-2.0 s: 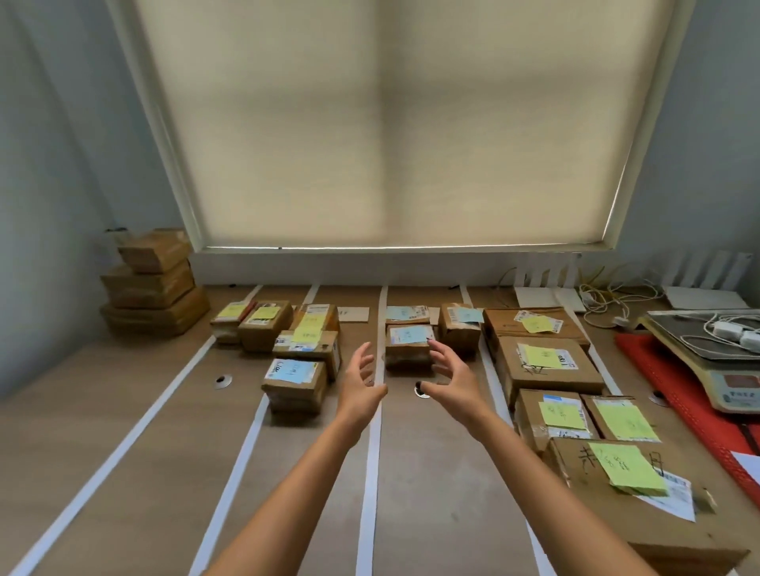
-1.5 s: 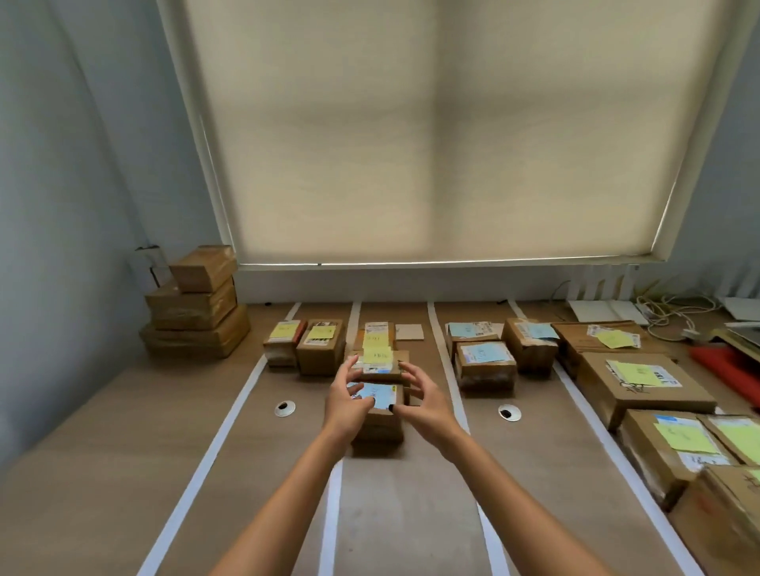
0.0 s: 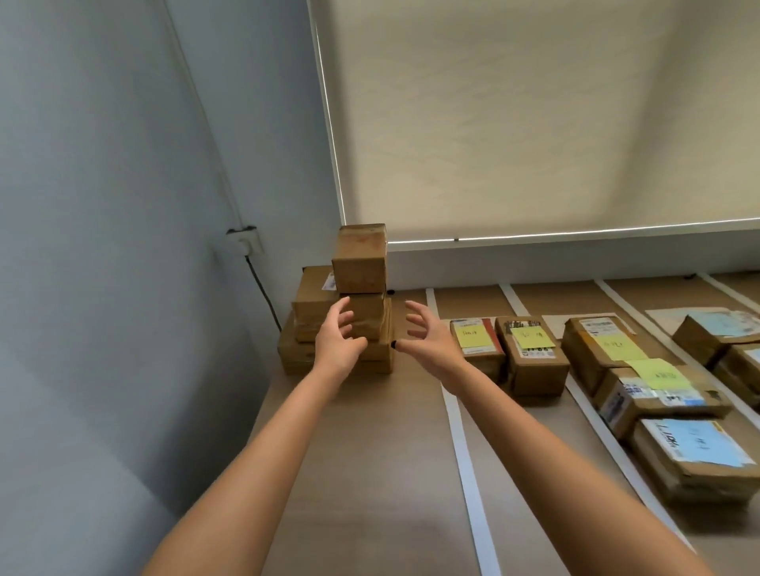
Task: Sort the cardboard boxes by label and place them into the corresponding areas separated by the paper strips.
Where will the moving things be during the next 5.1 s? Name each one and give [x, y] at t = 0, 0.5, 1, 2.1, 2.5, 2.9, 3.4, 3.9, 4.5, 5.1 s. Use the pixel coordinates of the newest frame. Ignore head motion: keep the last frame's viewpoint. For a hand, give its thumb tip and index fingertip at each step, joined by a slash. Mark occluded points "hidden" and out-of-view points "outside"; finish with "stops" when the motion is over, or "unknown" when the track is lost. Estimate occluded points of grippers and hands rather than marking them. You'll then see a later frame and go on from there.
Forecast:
small cardboard box with blue note: [360, 258] [361, 259] [360, 258] [518, 370] [638, 457] [718, 498] outside outside outside outside
left hand: [365, 338]/[349, 296] [343, 274]/[322, 256] [341, 266]/[331, 255] [657, 461]/[486, 342] outside/[649, 412] outside/[672, 441] outside outside outside outside
right hand: [392, 343]/[403, 301] [366, 274]/[386, 254] [358, 272]/[376, 253] [614, 435]/[629, 334] outside outside outside outside outside outside

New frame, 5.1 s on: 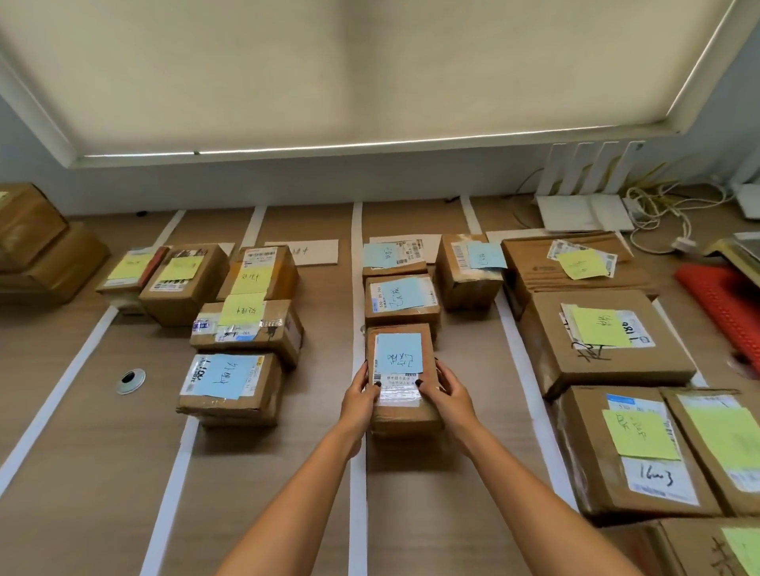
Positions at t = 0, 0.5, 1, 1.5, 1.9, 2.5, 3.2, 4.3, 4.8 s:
medium cardboard box with yellow note: [26, 226] [26, 226] [26, 226] [26, 226] [26, 226] [26, 226] [26, 226] outside outside
left hand: [379, 380]/[371, 361] [364, 368]/[345, 332] [188, 415]/[166, 338] outside outside outside outside outside outside
right hand: [417, 379]/[431, 359] [415, 371]/[443, 333] [212, 415]/[265, 339] outside/[1, 350] outside outside outside outside outside

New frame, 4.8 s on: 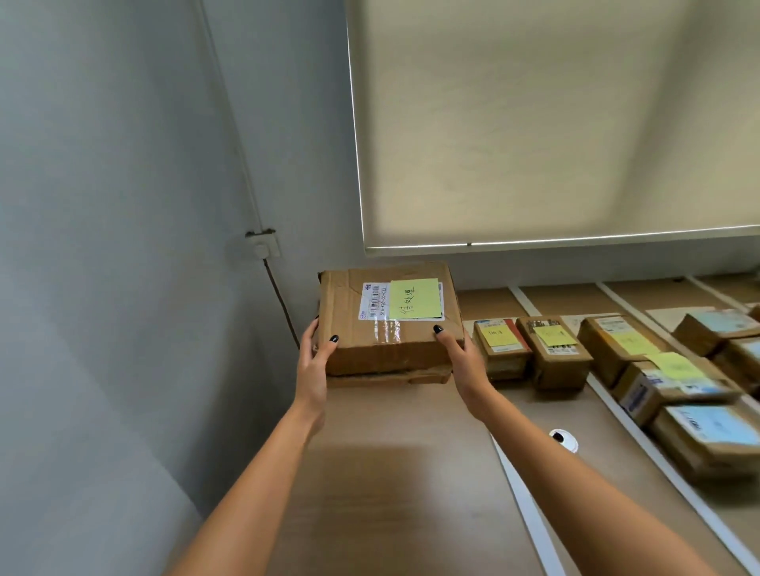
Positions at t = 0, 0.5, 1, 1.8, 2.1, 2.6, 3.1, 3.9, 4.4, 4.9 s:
medium cardboard box with yellow note: [388, 323] [503, 411] [618, 495] [567, 411] [553, 402] stops
left hand: [334, 337]/[322, 317] [477, 460]/[437, 412] [651, 563]/[580, 513] [562, 413]/[530, 398] [544, 400]/[518, 386] [560, 386]/[528, 360] [587, 386]/[549, 346] [409, 371]/[392, 334] [329, 346]/[312, 329] [324, 346]/[310, 343]
right hand: [430, 326]/[442, 319] [599, 445]/[587, 414] outside/[723, 492] [639, 412]/[631, 404] [621, 404]/[617, 395] [636, 386]/[649, 347] [653, 388]/[657, 334] [476, 372]/[496, 330] [401, 337]/[418, 315] [408, 343]/[420, 333]

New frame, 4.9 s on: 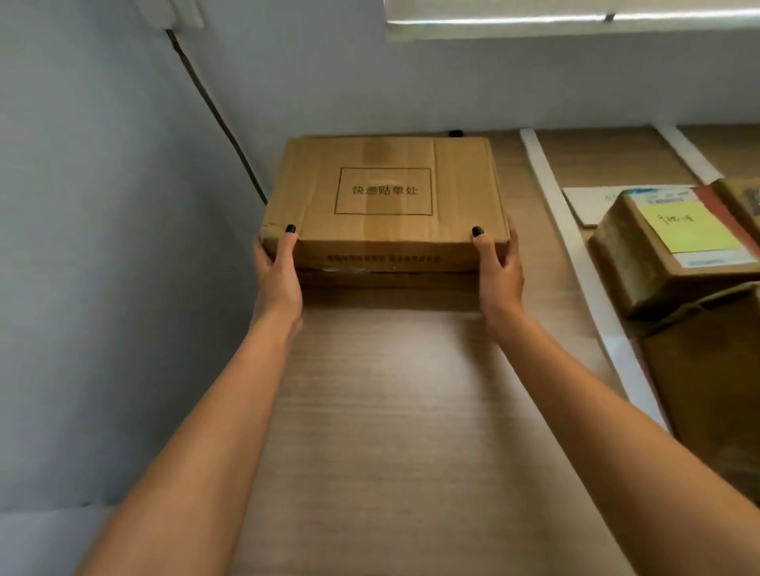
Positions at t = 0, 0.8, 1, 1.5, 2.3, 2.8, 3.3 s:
large flat printed cardboard box: [385, 208] [542, 121] hidden hidden hidden outside outside
left hand: [294, 235]/[266, 225] [124, 96]/[181, 96] unknown
right hand: [477, 234]/[503, 212] outside unknown

